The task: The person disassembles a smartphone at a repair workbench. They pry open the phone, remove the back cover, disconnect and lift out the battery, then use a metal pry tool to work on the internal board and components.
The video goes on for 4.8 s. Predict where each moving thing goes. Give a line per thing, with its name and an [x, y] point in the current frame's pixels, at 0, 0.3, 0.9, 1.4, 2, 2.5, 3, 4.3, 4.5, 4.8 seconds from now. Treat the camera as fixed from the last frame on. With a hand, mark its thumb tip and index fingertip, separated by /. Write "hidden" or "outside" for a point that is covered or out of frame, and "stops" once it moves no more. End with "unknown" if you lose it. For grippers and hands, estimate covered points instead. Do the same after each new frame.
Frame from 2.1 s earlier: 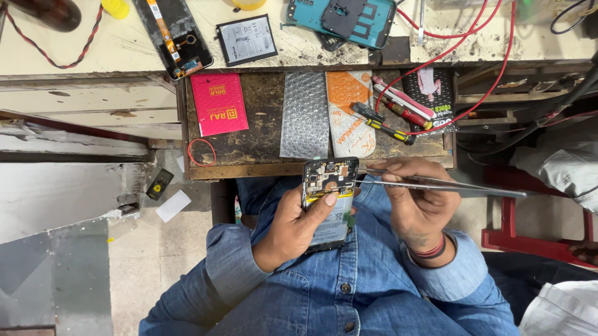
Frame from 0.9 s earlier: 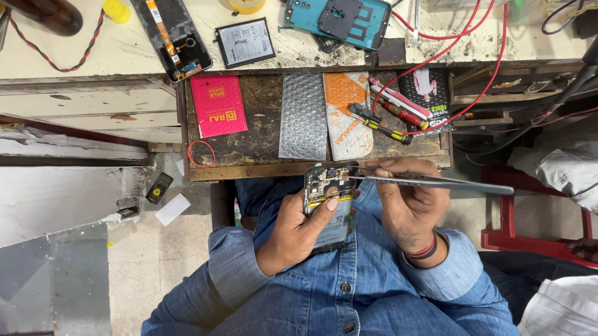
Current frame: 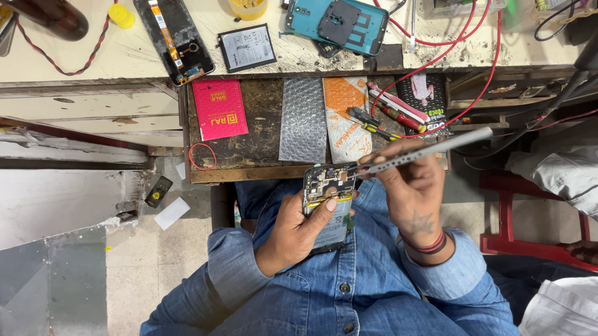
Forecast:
opened smartphone with exposed board: [329, 207] [328, 208] [328, 208] [328, 208] [327, 208] [326, 208] [323, 206] [307, 196] [302, 190] [286, 186]
long metal tweezers: [422, 153] [428, 188] [426, 182] [429, 169] [419, 148] [419, 148] [442, 137] [345, 122] stops
phone battery with yellow edge: [330, 222] [329, 223] [329, 224] [329, 224] [328, 224] [328, 224] [325, 222] [315, 211] [317, 214] [340, 188]
left hand: [334, 203]/[347, 188] [334, 204]/[346, 189] [334, 204]/[345, 193] [334, 204]/[345, 191] [333, 205]/[346, 189] [332, 204]/[344, 189] [326, 200]/[340, 184] [266, 187]/[322, 174] [264, 185]/[314, 169] [244, 175]/[291, 155]
right hand: [380, 165]/[387, 156] [376, 179]/[386, 171] [375, 176]/[384, 169] [376, 171]/[385, 161] [379, 162]/[386, 152] [379, 161]/[384, 151] [395, 147]/[398, 136] [336, 201]/[341, 199] [338, 206]/[345, 206] [364, 175]/[374, 175]

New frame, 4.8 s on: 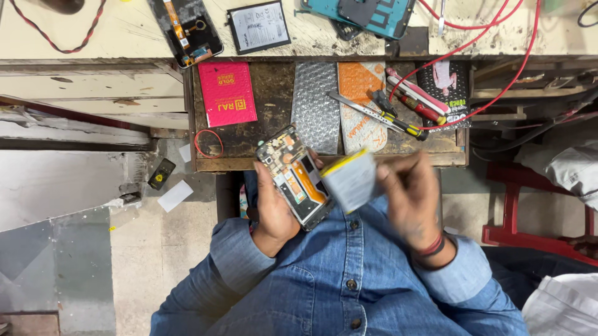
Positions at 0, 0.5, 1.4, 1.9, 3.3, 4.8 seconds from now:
opened smartphone with exposed board: [296, 177] [307, 183] [314, 184] [306, 171] [355, 147] [401, 144]
phone battery with yellow edge: [352, 181] [360, 121] stops
left hand: [253, 165]/[302, 145] [267, 162]/[315, 152] [280, 169]/[322, 153] [278, 176]/[305, 143] [277, 164]/[284, 136] unknown
right hand: [379, 169]/[389, 170] [354, 152]/[357, 145] [326, 228]/[335, 203] [315, 227]/[321, 189] [357, 198]/[367, 161] [401, 196]/[404, 161]

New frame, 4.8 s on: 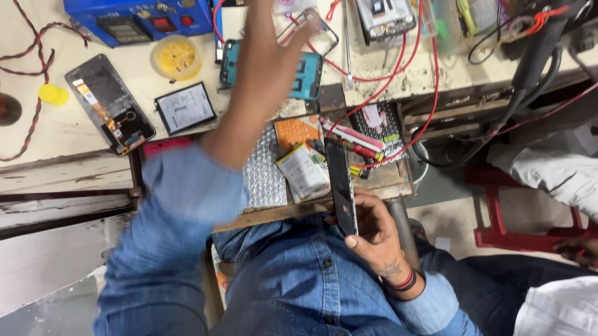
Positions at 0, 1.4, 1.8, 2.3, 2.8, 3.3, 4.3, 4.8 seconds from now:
opened smartphone with exposed board: [342, 189] [279, 242] [280, 248] [286, 257] [294, 259] [294, 259] [276, 227] [300, 215]
pink toothbrush: [353, 134] [345, 123] [376, 121] [333, 249] [348, 234] [334, 261] [371, 147] [369, 154]
right hand: [348, 240]/[349, 203] [360, 137]/[369, 126] [393, 130]/[387, 123] [348, 254]/[335, 245] [366, 247]/[343, 235] [356, 258]/[336, 247] [366, 184]/[363, 163] [313, 219]/[299, 209]

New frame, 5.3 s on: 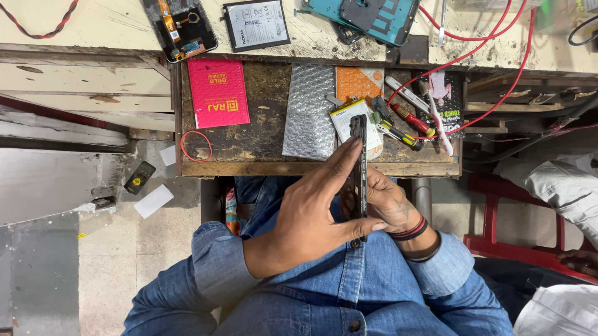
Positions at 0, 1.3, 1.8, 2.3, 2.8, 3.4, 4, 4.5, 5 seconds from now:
opened smartphone with exposed board: [359, 181] [363, 174] [371, 180] [379, 178] [377, 181] [365, 165] [345, 187] stops
left hand: [379, 231]/[353, 140] [390, 234]/[381, 166] [397, 239]/[397, 175] [392, 231]/[388, 173] [376, 242]/[392, 182] [354, 203]/[382, 175] [358, 172]/[359, 165] [353, 175]/[353, 164] [350, 174]/[347, 165]
right hand: [358, 184]/[341, 176] [358, 188]/[341, 171] [384, 188]/[343, 168] [387, 196]/[340, 167] [382, 175]/[352, 157] [408, 178]/[377, 160] [367, 207]/[355, 186] [379, 179]/[388, 175] [373, 183]/[367, 167]

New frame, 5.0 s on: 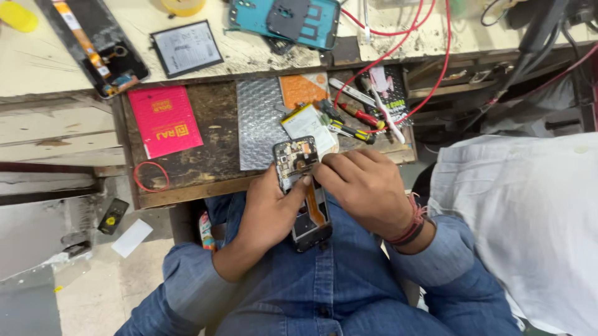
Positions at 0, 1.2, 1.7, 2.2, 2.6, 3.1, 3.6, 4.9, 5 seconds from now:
opened smartphone with exposed board: [303, 193] [297, 193] [299, 194] [299, 193] [303, 191] [301, 189] [300, 187] [290, 191] [290, 191]
left hand: [308, 178]/[304, 169] [300, 181]/[294, 168] [300, 182]/[293, 168] [301, 182]/[294, 167] [299, 180]/[290, 162] [291, 176]/[269, 131] [291, 174]/[269, 131] [274, 178]/[255, 136] [274, 178]/[254, 137]
right hand: [327, 183]/[319, 169] [305, 174]/[295, 150] [305, 177]/[293, 157] [307, 176]/[297, 156] [305, 171]/[301, 152] [310, 167]/[301, 149] [313, 168]/[298, 147] [354, 142]/[354, 128] [354, 142]/[355, 129]

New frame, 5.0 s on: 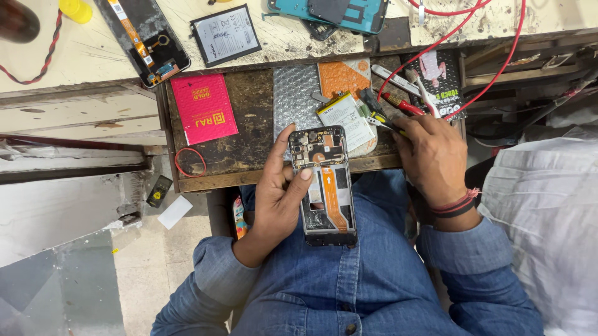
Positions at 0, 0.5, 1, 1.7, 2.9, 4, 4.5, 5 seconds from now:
opened smartphone with exposed board: [323, 186] [310, 184] [314, 185] [317, 188] [323, 192] stops
long metal tweezers: hidden hidden hidden [387, 86] [413, 213] [419, 167] [413, 160] [413, 157]
left hand: [308, 172]/[289, 128] [294, 171]/[275, 129] [299, 174]/[278, 132] [302, 177]/[281, 134] [309, 186]/[284, 144] [312, 187]/[283, 145] [311, 186]/[286, 145] [313, 186]/[289, 146]
right hand: [396, 136]/[397, 122] [399, 138]/[402, 126] [375, 131]/[375, 119] [415, 119]/[413, 109] [359, 182]/[368, 176] [366, 171]/[374, 165] [367, 166]/[374, 162] [369, 165]/[374, 160]

